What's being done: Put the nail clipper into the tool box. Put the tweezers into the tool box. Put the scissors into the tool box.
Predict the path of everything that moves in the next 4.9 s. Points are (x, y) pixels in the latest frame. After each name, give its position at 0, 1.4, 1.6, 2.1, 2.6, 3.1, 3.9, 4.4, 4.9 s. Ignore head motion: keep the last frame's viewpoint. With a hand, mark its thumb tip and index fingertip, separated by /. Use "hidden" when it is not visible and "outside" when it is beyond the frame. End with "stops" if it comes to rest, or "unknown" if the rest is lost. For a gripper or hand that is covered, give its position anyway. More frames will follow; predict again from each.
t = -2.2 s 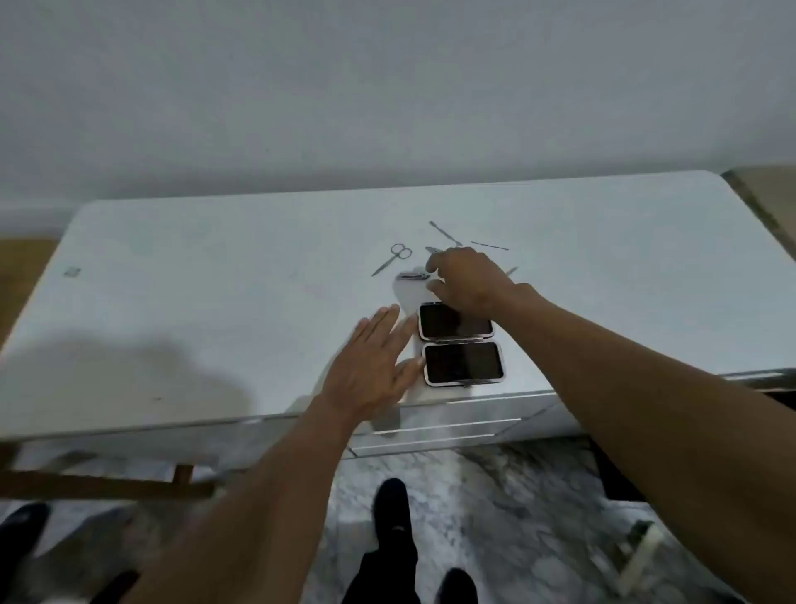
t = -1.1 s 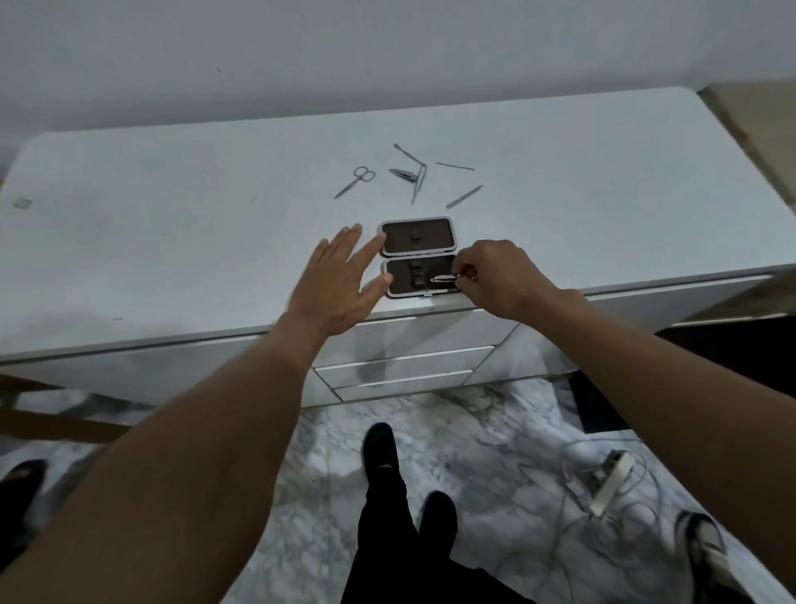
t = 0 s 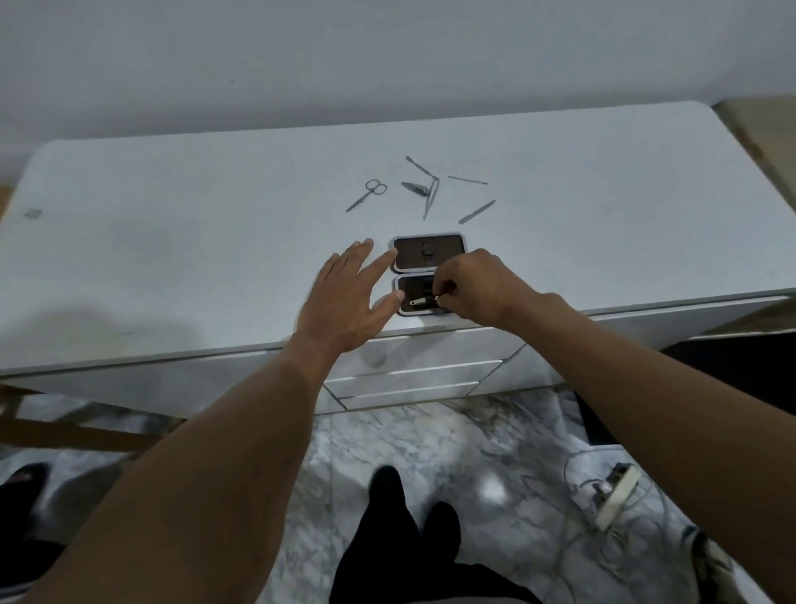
silver nail clipper: (415, 188) (409, 187) (424, 210) (459, 286) (427, 282) stops
right hand: (442, 294)/(437, 293) (424, 185)/(425, 185) (438, 208)/(436, 211) (472, 283)/(470, 282) (448, 279)/(439, 281) (440, 278)/(434, 276) (429, 237)/(425, 234) (383, 180)/(377, 181) (384, 175)/(382, 175)

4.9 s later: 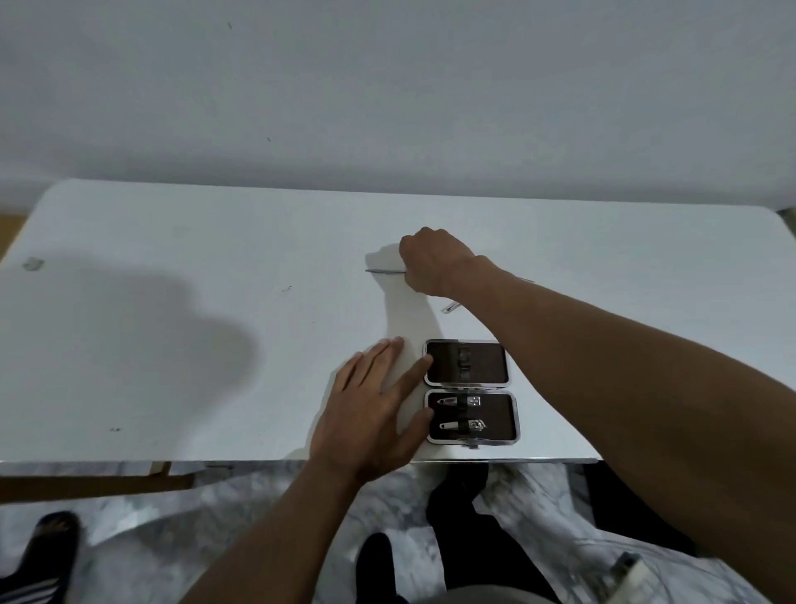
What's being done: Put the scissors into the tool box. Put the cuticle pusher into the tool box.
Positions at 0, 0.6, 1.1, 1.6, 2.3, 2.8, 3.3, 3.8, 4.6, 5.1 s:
small metal scissors: (398, 271) (459, 336) (514, 419) (498, 424) (474, 412) stops
metal tweezers: (451, 306) (451, 306) (451, 306) (451, 306) (451, 306) (451, 306) (451, 306) (451, 306) (471, 349) (484, 377)
right hand: (424, 264)/(421, 261) (490, 339)/(489, 335) (547, 414)/(552, 407) (528, 417)/(535, 414) (506, 409)/(505, 403) (493, 412)/(492, 413) (493, 409)/(491, 408) (501, 365)/(496, 365) (469, 293)/(458, 275) (505, 379)/(502, 371)

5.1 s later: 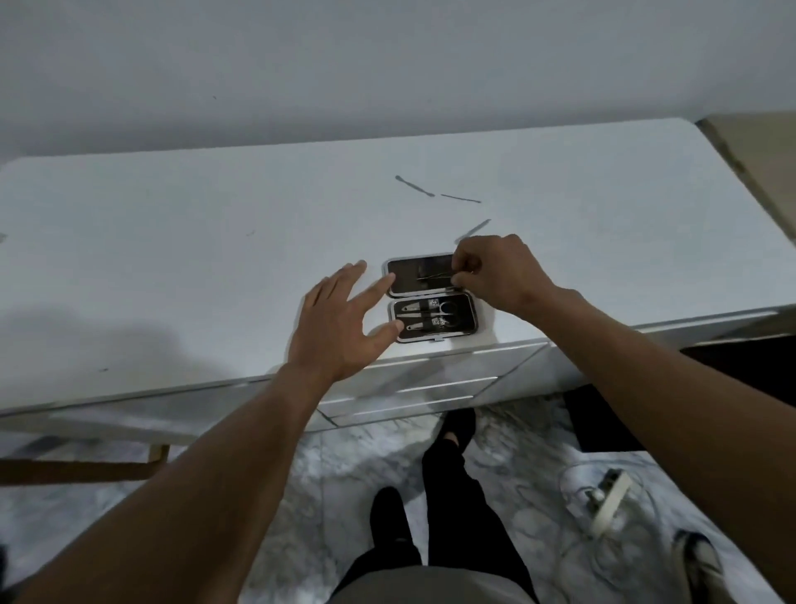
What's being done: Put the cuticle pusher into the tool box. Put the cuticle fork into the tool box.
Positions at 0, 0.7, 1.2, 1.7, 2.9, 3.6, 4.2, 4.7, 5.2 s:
metal tweezers: (439, 278) (452, 269) (431, 273) (420, 275) stops
metal cuticle pusher: (415, 187) (415, 187) (415, 187) (415, 187) (415, 187) (417, 200) (419, 212) (428, 222) (420, 218)
right hand: (459, 278)/(456, 272) (476, 264)/(476, 267) (453, 266)/(451, 271) (445, 269)/(438, 272) (424, 182)/(424, 184) (411, 203)/(415, 191) (421, 185)/(418, 176) (425, 216)/(420, 202) (430, 207)/(430, 208)

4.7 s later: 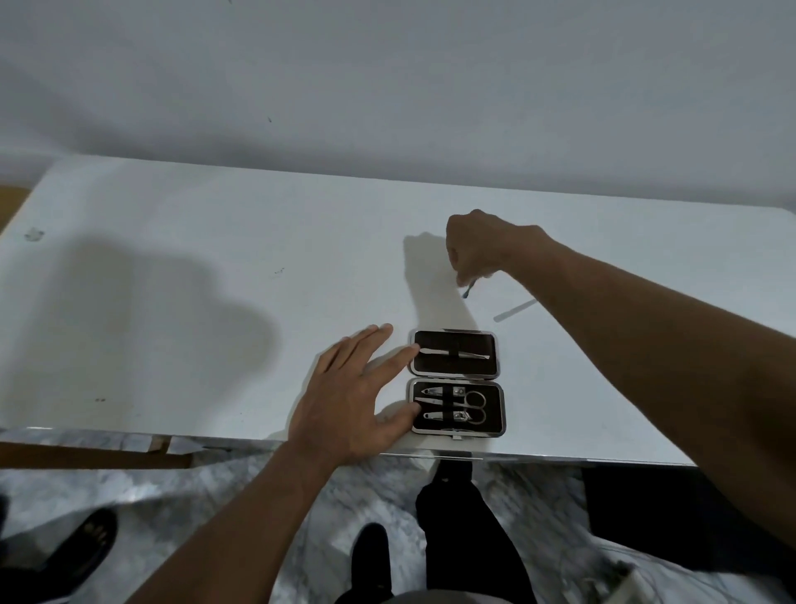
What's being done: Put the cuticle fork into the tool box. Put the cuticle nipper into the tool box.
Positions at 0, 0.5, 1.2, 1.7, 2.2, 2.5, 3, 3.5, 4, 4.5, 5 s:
metal cuticle pusher: (469, 289) (461, 283) (458, 282) (483, 303) (483, 333) (484, 337) (473, 340) (448, 339) stops
right hand: (466, 286)/(464, 271) (474, 277)/(473, 280) (466, 288)/(480, 278) (491, 287)/(488, 276) (512, 335)/(511, 337) (514, 338)/(500, 330) (509, 338)/(485, 335) (477, 338)/(470, 342) (473, 336)/(472, 341) (490, 307)/(491, 313) (547, 268)/(539, 268)

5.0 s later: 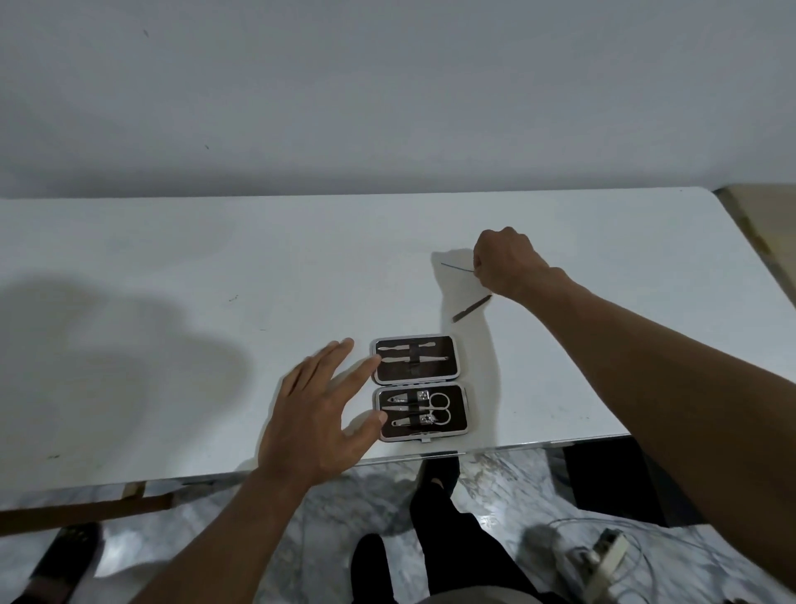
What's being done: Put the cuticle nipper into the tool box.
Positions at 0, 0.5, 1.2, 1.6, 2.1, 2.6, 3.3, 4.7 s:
thin metal pick: (459, 268) (457, 266) (444, 351) (428, 351) (412, 353) (408, 353) (415, 352) (415, 352)
flat metal nail file: (471, 309) (471, 309) (471, 309) (471, 309) (471, 309) (471, 309) (466, 337) (461, 341)
right hand: (494, 265)/(488, 266) (476, 280)/(482, 273) (478, 344)/(463, 344) (457, 345)/(444, 346) (438, 345)/(424, 346) (435, 341)/(423, 343) (490, 322)/(474, 318) (476, 331)/(466, 329)

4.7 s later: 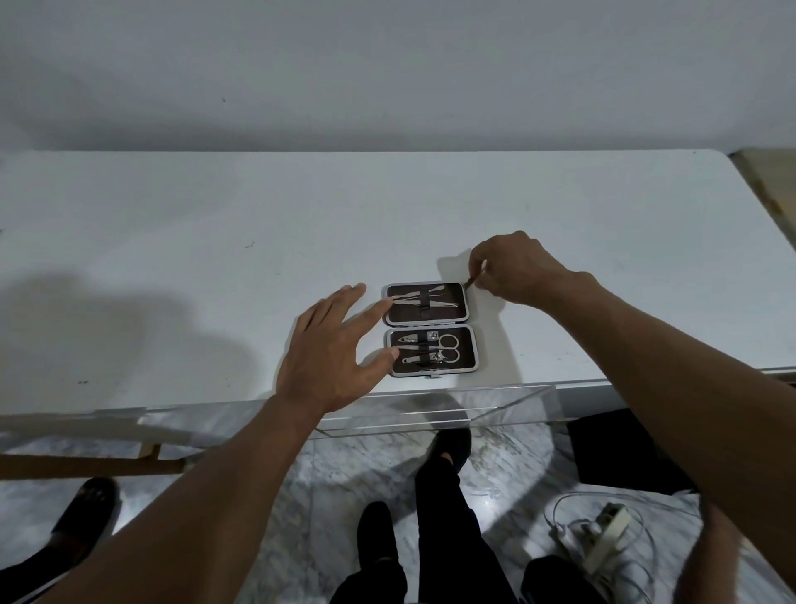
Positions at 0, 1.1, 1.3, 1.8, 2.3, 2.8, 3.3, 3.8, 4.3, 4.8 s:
flat metal nail file: (471, 281) (471, 259) (475, 256) (473, 258) (483, 258) (499, 261) (493, 266) (478, 266) (466, 319) (449, 318)
right hand: (485, 279)/(475, 277) (495, 266)/(484, 259) (495, 260)/(487, 255) (500, 255)/(487, 253) (495, 264)/(496, 258) (490, 271)/(496, 258) (487, 273)/(496, 265) (492, 264)/(485, 274) (478, 312)/(480, 312) (478, 300)/(458, 305)

